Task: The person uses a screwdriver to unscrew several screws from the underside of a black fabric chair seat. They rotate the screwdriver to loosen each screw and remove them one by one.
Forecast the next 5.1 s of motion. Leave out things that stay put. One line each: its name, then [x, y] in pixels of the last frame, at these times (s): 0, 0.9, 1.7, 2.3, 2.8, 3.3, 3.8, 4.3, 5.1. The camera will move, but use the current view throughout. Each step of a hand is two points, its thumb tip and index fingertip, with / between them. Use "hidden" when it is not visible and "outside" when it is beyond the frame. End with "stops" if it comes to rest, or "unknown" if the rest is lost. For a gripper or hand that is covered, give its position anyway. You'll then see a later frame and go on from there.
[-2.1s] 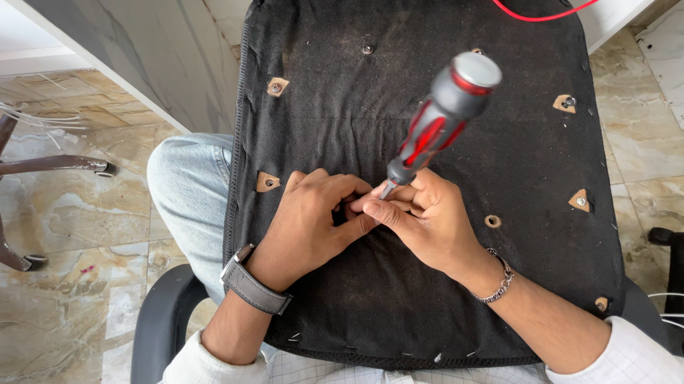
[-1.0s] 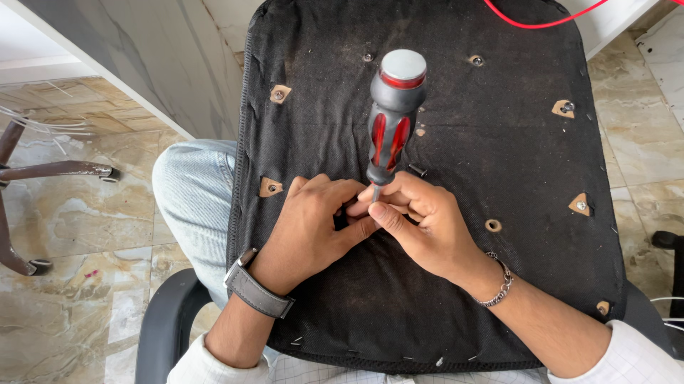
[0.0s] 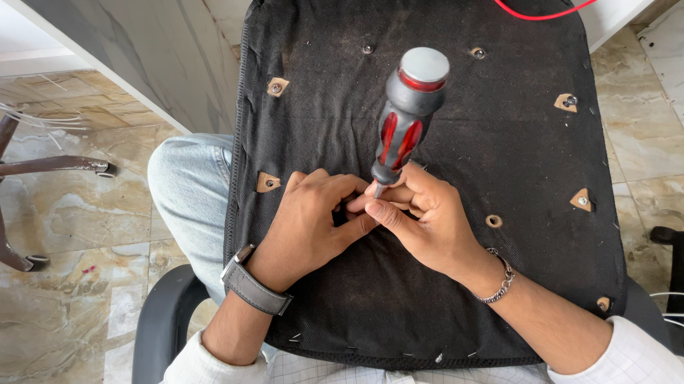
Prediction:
red and gray screwdriver: [402, 134] [411, 149] [407, 141] [422, 120] [420, 115] [413, 150] [421, 148] [420, 138] [387, 158]
right hand: [373, 207]/[375, 200] [372, 207]/[374, 198] [375, 205]/[371, 201] [377, 198]/[378, 194] [381, 198]/[371, 199] [374, 208]/[361, 205] [374, 207]/[369, 201] [376, 204]/[372, 200] [371, 211]/[362, 205]

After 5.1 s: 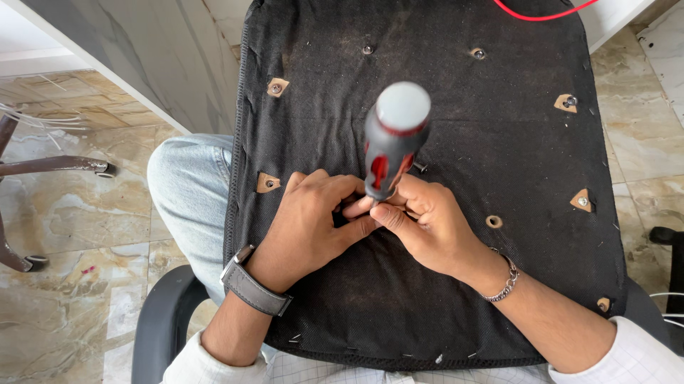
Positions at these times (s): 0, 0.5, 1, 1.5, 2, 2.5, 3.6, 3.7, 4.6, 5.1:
red and gray screwdriver: [389, 158] [399, 174] [398, 134] [420, 132] [411, 121] [418, 137] [425, 140] [423, 141] [419, 182] [409, 145]
right hand: [373, 211]/[364, 205] [369, 219]/[363, 214] [374, 210]/[371, 196] [377, 204]/[367, 204] [378, 202]/[379, 201] [374, 209]/[370, 203] [375, 205]/[375, 203] [375, 207]/[375, 202] [368, 218]/[356, 195] [372, 208]/[389, 204]

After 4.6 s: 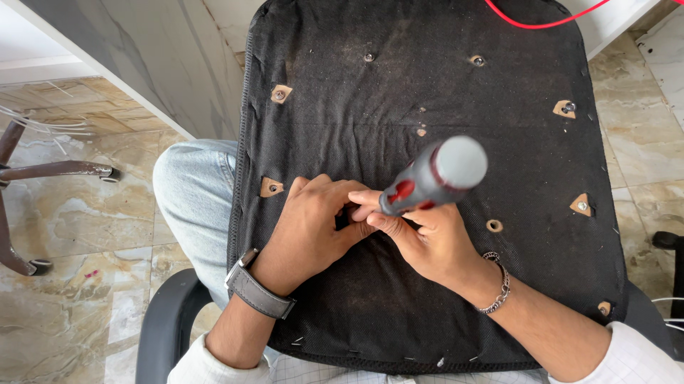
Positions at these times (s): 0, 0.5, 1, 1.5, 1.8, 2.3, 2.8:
red and gray screwdriver: [419, 187] [408, 151] [408, 163] [361, 155] [388, 148] [439, 148] [557, 148]
left hand: [380, 226]/[371, 206] [382, 228]/[371, 208] [378, 228]/[371, 208] [373, 235]/[356, 218] [385, 228]/[371, 207] [365, 210]/[366, 197] [318, 167]/[317, 149]
right hand: [369, 222]/[357, 199] [373, 212]/[389, 208] [369, 219]/[365, 212] [365, 220]/[375, 212] [372, 212]/[373, 202] [396, 192]/[398, 183] [434, 167]/[442, 160]

